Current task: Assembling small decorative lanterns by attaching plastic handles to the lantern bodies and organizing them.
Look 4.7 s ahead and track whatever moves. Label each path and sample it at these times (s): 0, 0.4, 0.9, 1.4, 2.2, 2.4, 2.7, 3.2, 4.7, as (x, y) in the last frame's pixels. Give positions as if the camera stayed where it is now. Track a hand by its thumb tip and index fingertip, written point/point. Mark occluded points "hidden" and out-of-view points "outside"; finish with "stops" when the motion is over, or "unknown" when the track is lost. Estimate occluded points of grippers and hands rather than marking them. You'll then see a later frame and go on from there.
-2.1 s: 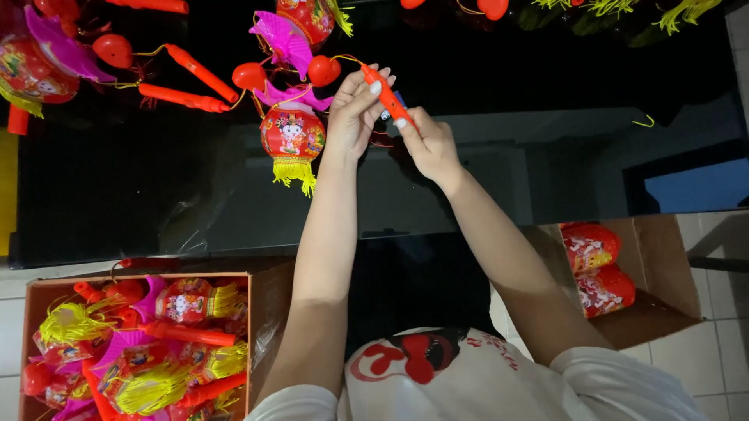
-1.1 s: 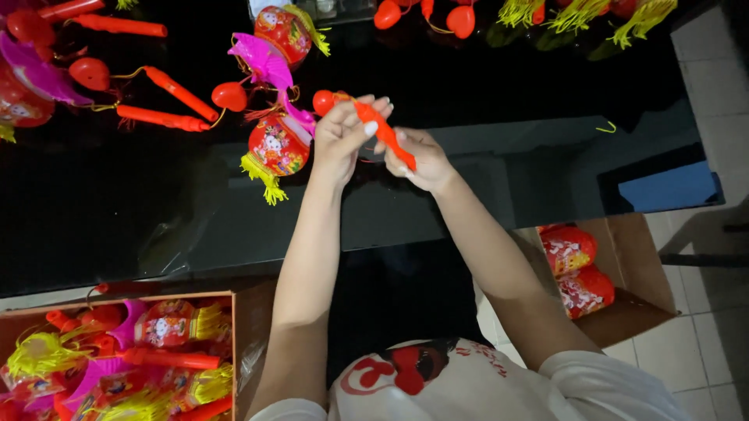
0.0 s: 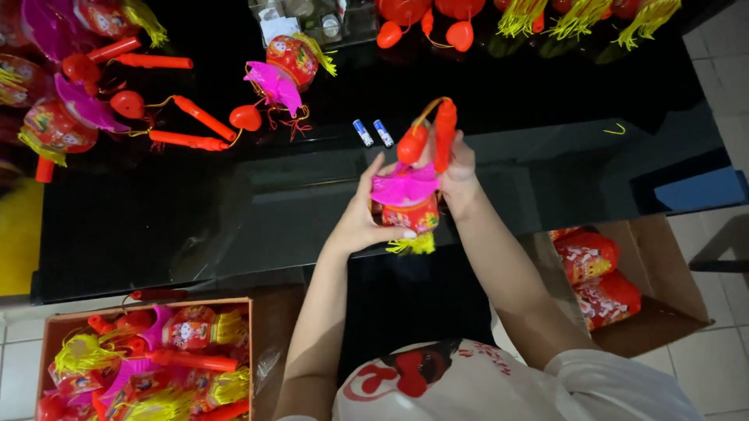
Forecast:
red lantern with pink roof: (408, 205) (340, 147) (352, 151) (357, 161) (366, 158) (370, 181) (386, 219) (376, 228) (184, 338)
left hand: (416, 237)/(384, 154) (327, 158)/(314, 136) (331, 160)/(334, 145) (335, 166)/(341, 143) (344, 167)/(340, 137) (378, 203)/(337, 141) (384, 250)/(360, 179) (372, 248)/(383, 238) (184, 358)/(157, 371)
right hand: (459, 127)/(437, 140) (410, 127)/(392, 125) (389, 142)/(383, 119) (401, 128)/(394, 117) (390, 140)/(391, 117) (394, 160)/(392, 140) (425, 212)/(432, 192) (425, 256)/(420, 253) (190, 299)/(185, 289)

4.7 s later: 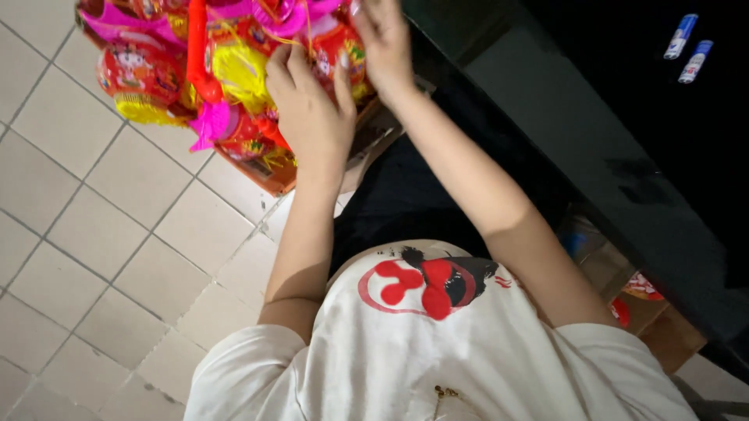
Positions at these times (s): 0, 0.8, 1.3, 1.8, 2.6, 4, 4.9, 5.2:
red lantern with pink roof: (328, 41) (344, 62) (351, 85) stops
red lantern with pink roof: hidden hidden hidden (657, 31) (618, 41) (617, 58) (649, 72) (636, 46)
red plastic lantern handle: hidden hidden hidden outside (641, 112) (626, 121) (640, 126) (650, 111)
left hand: (337, 63)/(299, 45) (366, 83)/(324, 59) (391, 104)/(353, 91) outside (634, 59)/(664, 7) outside (633, 95)/outside (662, 96)/(699, 15)

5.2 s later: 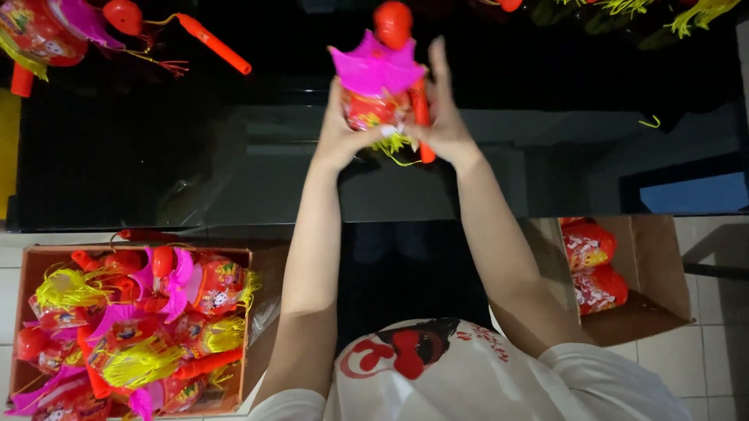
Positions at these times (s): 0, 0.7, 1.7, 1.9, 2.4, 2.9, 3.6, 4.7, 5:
red lantern with pink roof: (377, 94) (351, 88) (353, 91) (353, 91) (354, 93) (357, 96) (376, 104) (378, 105) (309, 122)
red plastic lantern handle: (423, 119) (433, 85) (440, 86) (439, 85) (436, 89) (434, 89) (434, 82) (422, 87) (397, 98)
left hand: (391, 130)/(364, 76) (363, 117)/(338, 74) (364, 119)/(342, 76) (365, 119)/(341, 76) (362, 120)/(344, 78) (363, 126)/(348, 80) (367, 131)/(360, 88) (400, 135)/(371, 87) (330, 123)/(290, 120)
right hand: (395, 122)/(438, 44) (440, 82)/(427, 73) (446, 78)/(423, 93) (445, 80)/(421, 79) (443, 83)/(419, 86) (439, 83)/(416, 85) (425, 107)/(418, 74) (417, 108)/(401, 83) (402, 101)/(392, 89)

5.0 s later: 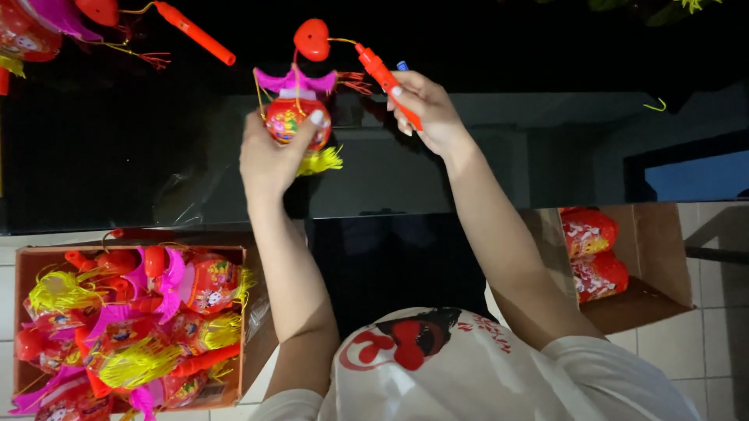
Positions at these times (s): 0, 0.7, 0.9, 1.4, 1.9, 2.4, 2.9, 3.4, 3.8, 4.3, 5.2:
red lantern with pink roof: (296, 115) (266, 122) (246, 136) (243, 140) (243, 142) (241, 147) (228, 165) (240, 146) stops
red plastic lantern handle: (389, 87) (386, 78) (381, 78) (381, 73) (379, 76) (408, 52) (336, 72) (369, 80) (371, 79) stops
blue and white battery: (381, 79) (381, 79) (381, 79) (381, 79) (381, 79) (381, 79) (381, 79) (394, 57) (393, 54) hidden hidden
blue and white battery: (404, 69) (404, 69) (404, 69) (404, 69) (404, 69) (404, 69) (404, 69) (404, 69) (404, 69) (404, 69) (380, 46)
left hand: (316, 117)/(276, 113) (363, 61)/(376, 47) (351, 61)/(362, 48) (342, 60)/(354, 45) (342, 60)/(354, 45) (328, 54)/(341, 56) (317, 56)/(328, 63) (353, 57)/(353, 75) (357, 58)/(355, 76) stops
right hand: (393, 90)/(383, 77) (406, 81)/(421, 111) (394, 94)/(395, 69) (409, 89)/(408, 63) (410, 86)/(398, 79) (424, 77)/(429, 50) (372, 82)/(394, 56) (397, 59)/(392, 43) (404, 49)/(393, 29) (394, 61)/(406, 35) (397, 48)/(400, 35)

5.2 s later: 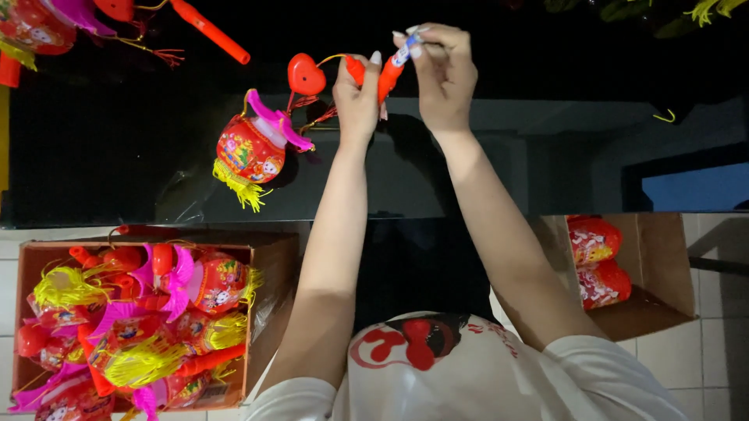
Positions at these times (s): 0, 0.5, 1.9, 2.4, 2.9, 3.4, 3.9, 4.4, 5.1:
red lantern with pink roof: (254, 145) (255, 147) (261, 132) (264, 126) (263, 127) (264, 125) (270, 119) stops
red plastic lantern handle: (390, 78) (379, 93) (391, 75) (388, 76) (388, 79) (392, 78) stops
blue and white battery: (405, 49) (378, 61) hidden hidden hidden hidden hidden hidden hidden
left hand: (377, 56)/(371, 76) (362, 58)/(374, 69) (371, 59)/(371, 46) (370, 55)/(375, 42) (367, 56)/(373, 46) (370, 57)/(379, 41) (374, 60)/(380, 36) stops
right hand: (418, 52)/(422, 39) (397, 84)/(391, 83) (396, 91)/(403, 70) stops

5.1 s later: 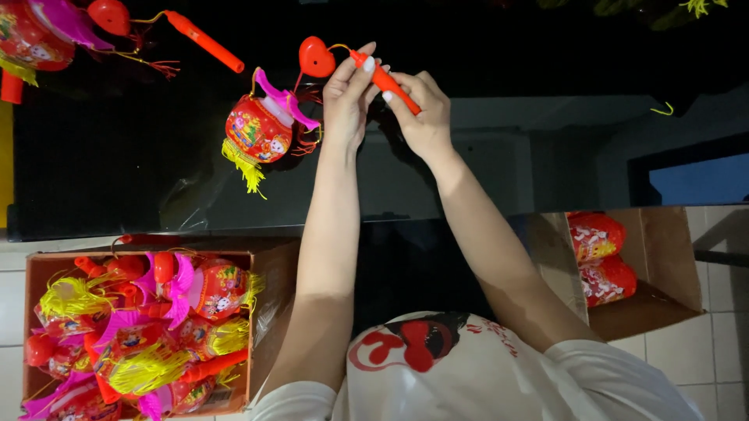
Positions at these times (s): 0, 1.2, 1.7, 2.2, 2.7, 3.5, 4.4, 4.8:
red lantern with pink roof: (262, 126) (268, 113) (268, 111) (269, 106) (271, 104) (281, 83) (387, 149) (371, 86)
red plastic lantern handle: (389, 84) (390, 82) (389, 88) (389, 79) (390, 82) (397, 85) (431, 123) (450, 49)
left hand: (370, 65)/(372, 45) (374, 67)/(376, 40) (372, 69)/(374, 44) (373, 67)/(374, 44) (376, 70)/(377, 45) (382, 77)/(381, 51) (390, 199)/(356, 80) (371, 81)/(367, 54)
right hand: (389, 94)/(391, 76) (399, 82)/(389, 81) (400, 80)/(382, 81) (383, 95)/(390, 78) (381, 100)/(392, 86) (386, 91)/(397, 73) (431, 123)/(420, 128) (467, 29)/(429, 22)

